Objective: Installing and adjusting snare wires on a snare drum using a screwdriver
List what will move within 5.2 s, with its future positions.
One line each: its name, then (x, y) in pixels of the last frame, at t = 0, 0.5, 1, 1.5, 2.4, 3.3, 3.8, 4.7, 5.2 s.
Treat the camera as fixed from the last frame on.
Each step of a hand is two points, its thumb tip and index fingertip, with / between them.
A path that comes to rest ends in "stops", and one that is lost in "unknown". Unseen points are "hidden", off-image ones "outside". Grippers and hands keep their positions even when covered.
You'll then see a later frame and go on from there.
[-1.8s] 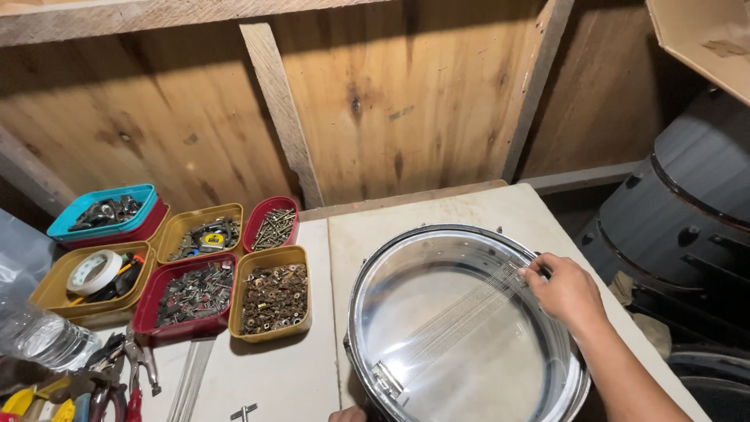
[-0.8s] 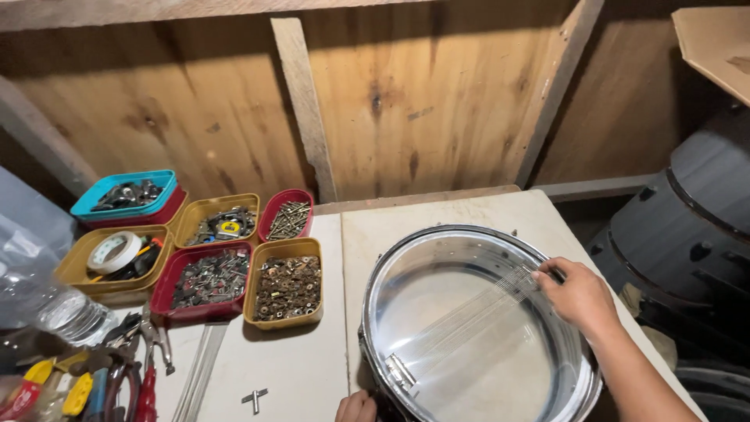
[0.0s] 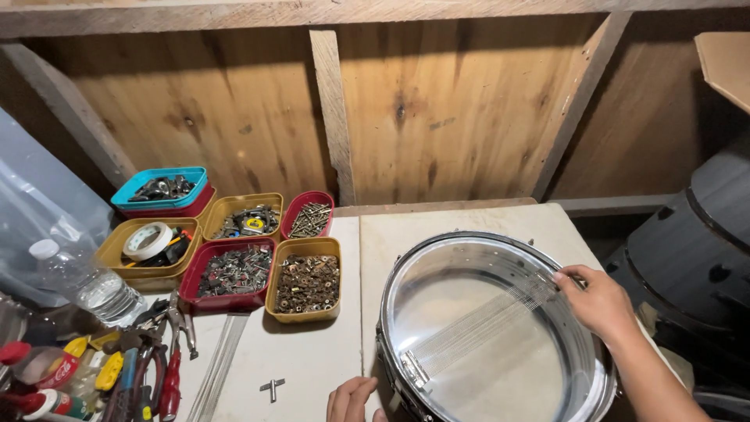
left hand: (380, 406)/(376, 381) (394, 411)/(385, 388) (393, 410)/(391, 390) (388, 406)/(391, 396) (388, 401)/(382, 381) (390, 407)/(387, 385) (389, 408)/(389, 391) (389, 409)/(387, 391) (384, 401)/(383, 400)
right hand: (559, 278)/(560, 278) (425, 413)/(421, 374) outside/(419, 379) (422, 420)/(419, 371) outside/(417, 372) outside/(416, 372) outside/(420, 362) (417, 420)/(423, 366) (421, 412)/(420, 370)

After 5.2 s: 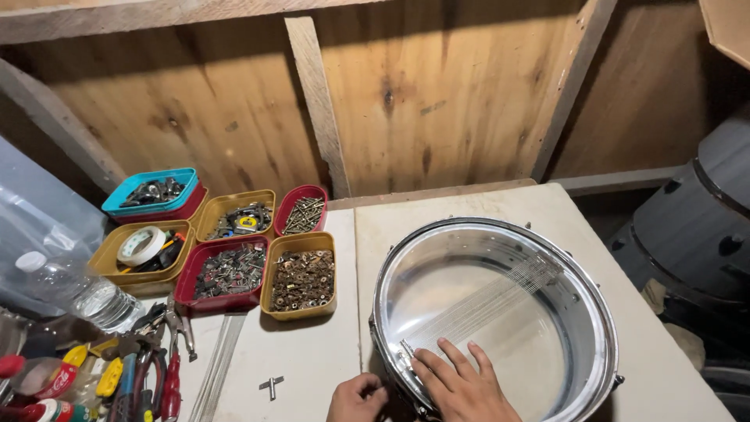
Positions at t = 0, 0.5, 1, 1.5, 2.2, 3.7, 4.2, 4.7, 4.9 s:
left hand: (384, 392)/(383, 391) (384, 393)/(382, 395) (382, 391)/(380, 391) (384, 394)/(383, 395) (385, 392)/(382, 397) (386, 389)/(385, 390) (385, 390)/(388, 380) (395, 407)/(390, 382) (390, 410)/(384, 387)
right hand: (418, 404)/(416, 361) (427, 402)/(416, 363) (429, 396)/(413, 364) (425, 391)/(413, 364) (424, 392)/(413, 362) (414, 419)/(418, 360) stops

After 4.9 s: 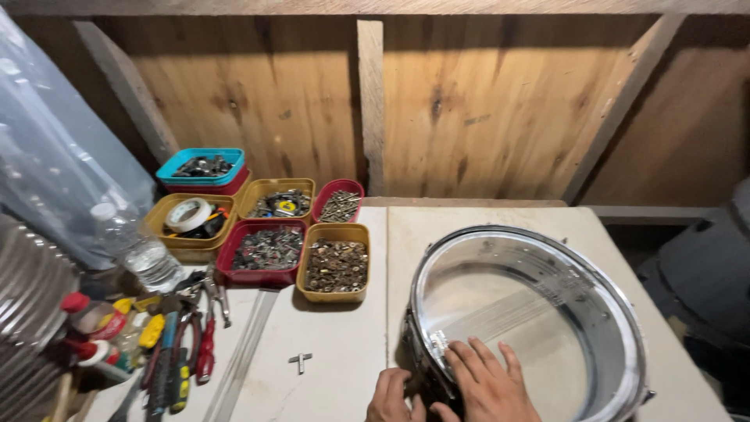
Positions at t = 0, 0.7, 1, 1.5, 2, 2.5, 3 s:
left hand: (415, 398)/(411, 375) (181, 367)/(166, 362) (178, 384)/(144, 382) (178, 380)/(149, 380) (110, 409)/(110, 403) (196, 404)/(182, 402) (188, 391)/(173, 387)
right hand: (434, 405)/(448, 350) (428, 392)/(449, 346) (433, 388)/(448, 345) (457, 366)/(448, 347) (461, 365)/(450, 349) (461, 362)/(448, 347) (454, 368)/(447, 348)

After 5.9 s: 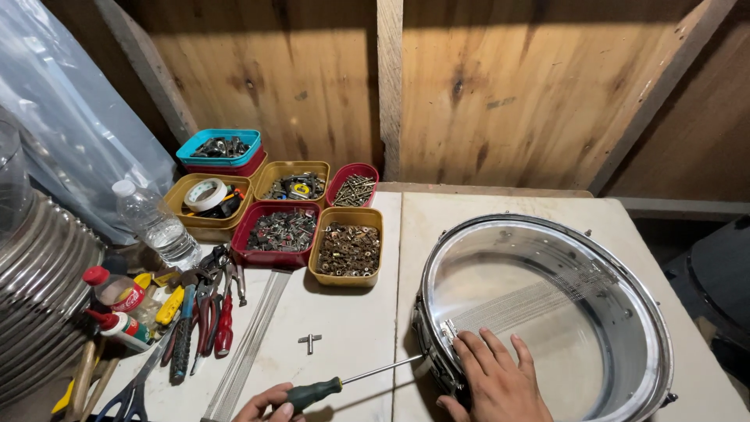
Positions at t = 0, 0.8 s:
left hand: (291, 409)/(286, 396) (291, 397)/(288, 368)

